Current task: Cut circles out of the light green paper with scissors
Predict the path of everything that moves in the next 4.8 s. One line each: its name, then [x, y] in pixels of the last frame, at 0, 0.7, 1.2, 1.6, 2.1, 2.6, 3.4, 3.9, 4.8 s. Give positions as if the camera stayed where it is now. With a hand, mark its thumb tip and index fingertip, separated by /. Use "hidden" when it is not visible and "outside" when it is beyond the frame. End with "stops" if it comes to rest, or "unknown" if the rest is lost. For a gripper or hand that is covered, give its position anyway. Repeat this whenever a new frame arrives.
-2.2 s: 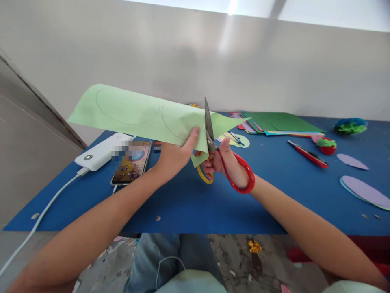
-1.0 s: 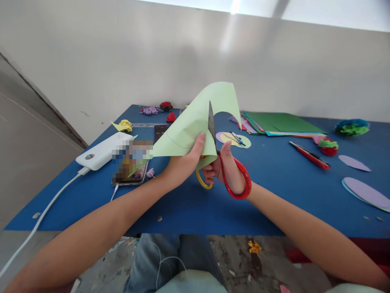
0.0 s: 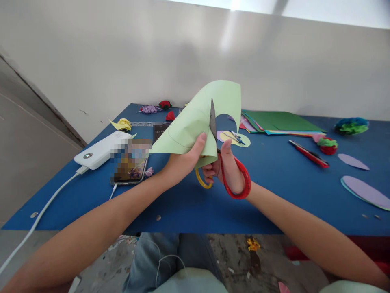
light green paper sheet: [196, 120] [198, 120] [201, 118] [202, 117] stops
left hand: [207, 133]/[205, 143] [208, 135]/[207, 143] [210, 134]/[210, 143] [210, 135]/[211, 134] [212, 136]/[210, 134] [209, 133]/[205, 132] [205, 126]/[201, 126] [208, 126]/[202, 141] [213, 133]/[205, 153]
right hand: [222, 136]/[205, 162] [224, 136]/[208, 163] [228, 137]/[207, 164] [231, 138]/[207, 163] [232, 137]/[211, 166] [234, 136]/[215, 160] [230, 140]/[196, 161] [237, 137]/[199, 155] [241, 136]/[200, 158]

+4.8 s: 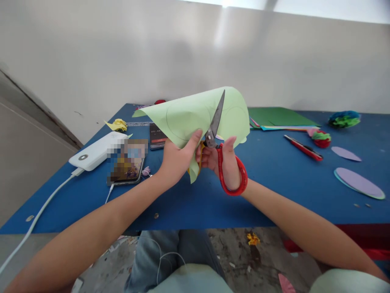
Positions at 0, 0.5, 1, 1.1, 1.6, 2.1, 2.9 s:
light green paper sheet: [196, 113] [197, 112] [199, 113] [199, 113] [200, 112] [204, 111] [203, 113]
left hand: [206, 129]/[199, 150] [207, 130]/[201, 151] [207, 131]/[201, 150] [207, 131]/[200, 151] [208, 132]/[202, 153] [208, 131]/[201, 144] [205, 131]/[202, 137]
right hand: [233, 131]/[195, 156] [235, 130]/[200, 158] [237, 128]/[203, 156] [238, 128]/[203, 157] [239, 128]/[197, 154] [241, 127]/[200, 155] [238, 127]/[202, 148]

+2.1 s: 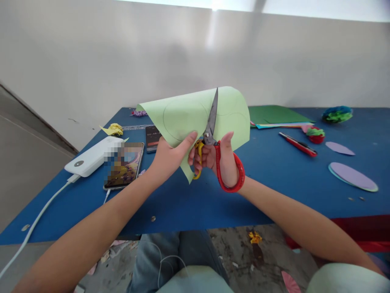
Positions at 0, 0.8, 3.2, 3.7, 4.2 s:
light green paper sheet: [196, 114] [196, 116] [177, 128] hidden hidden
scissors with red and yellow handles: [209, 139] [210, 140] [199, 148] stops
left hand: [201, 133]/[195, 146] [198, 133]/[196, 139] [194, 134]/[193, 156] unknown
right hand: [233, 128]/[194, 157] [230, 128]/[196, 149] [214, 148]/[182, 164] [214, 146]/[183, 162] [217, 145]/[184, 166]

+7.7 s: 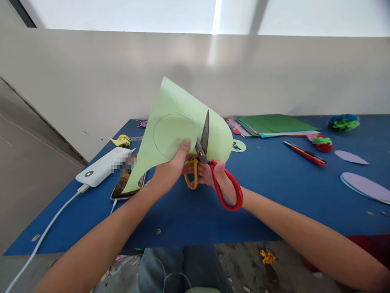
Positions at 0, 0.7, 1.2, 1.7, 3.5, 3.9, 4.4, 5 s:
light green paper sheet: [188, 127] [187, 124] [184, 126] [183, 128] [185, 132] stops
right hand: [221, 160]/[183, 168] [223, 155]/[183, 169] [222, 155]/[185, 171] [224, 155]/[187, 175] [223, 152]/[204, 173] [223, 153]/[203, 172] [216, 152]/[203, 173] [214, 151]/[195, 168]

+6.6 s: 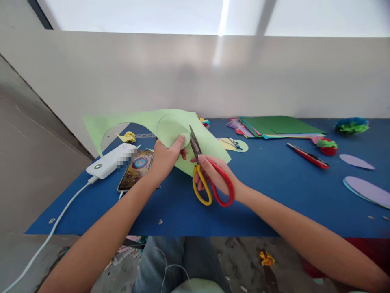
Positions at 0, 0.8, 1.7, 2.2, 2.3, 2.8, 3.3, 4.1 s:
light green paper sheet: [174, 130] [191, 92] [192, 139] [195, 127] [195, 127] [196, 129] [191, 130] [186, 130]
scissors with red and yellow handles: [198, 155] [205, 139] [196, 158] [204, 148] [207, 148] [209, 150] stops
left hand: [185, 135]/[184, 147] [194, 115]/[191, 132] [192, 141]/[187, 149] [188, 142]/[180, 148] [190, 144]/[183, 148] [199, 139]/[195, 147] [204, 137]/[195, 155] [207, 140]/[200, 157]
right hand: [199, 156]/[191, 166] [199, 174]/[212, 128] [198, 154]/[193, 164] [208, 151]/[196, 158] [216, 146]/[196, 155] [216, 147]/[191, 157] [227, 152]/[191, 163] [228, 149]/[193, 162]

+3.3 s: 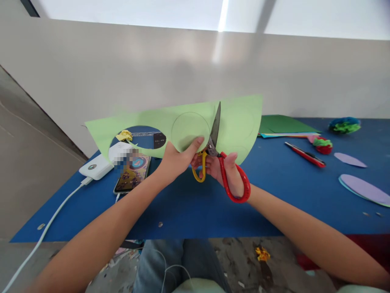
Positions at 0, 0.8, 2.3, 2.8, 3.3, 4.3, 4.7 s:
light green paper sheet: [192, 128] [187, 128] stops
left hand: [206, 136]/[197, 155] [209, 138]/[202, 157] [207, 140]/[198, 154] [206, 141]/[197, 154] stops
right hand: [232, 151]/[192, 163] [231, 148]/[194, 161] [234, 148]/[201, 167] [232, 147]/[199, 161] [232, 146]/[200, 161] [231, 147]/[204, 165] [230, 147]/[209, 164]

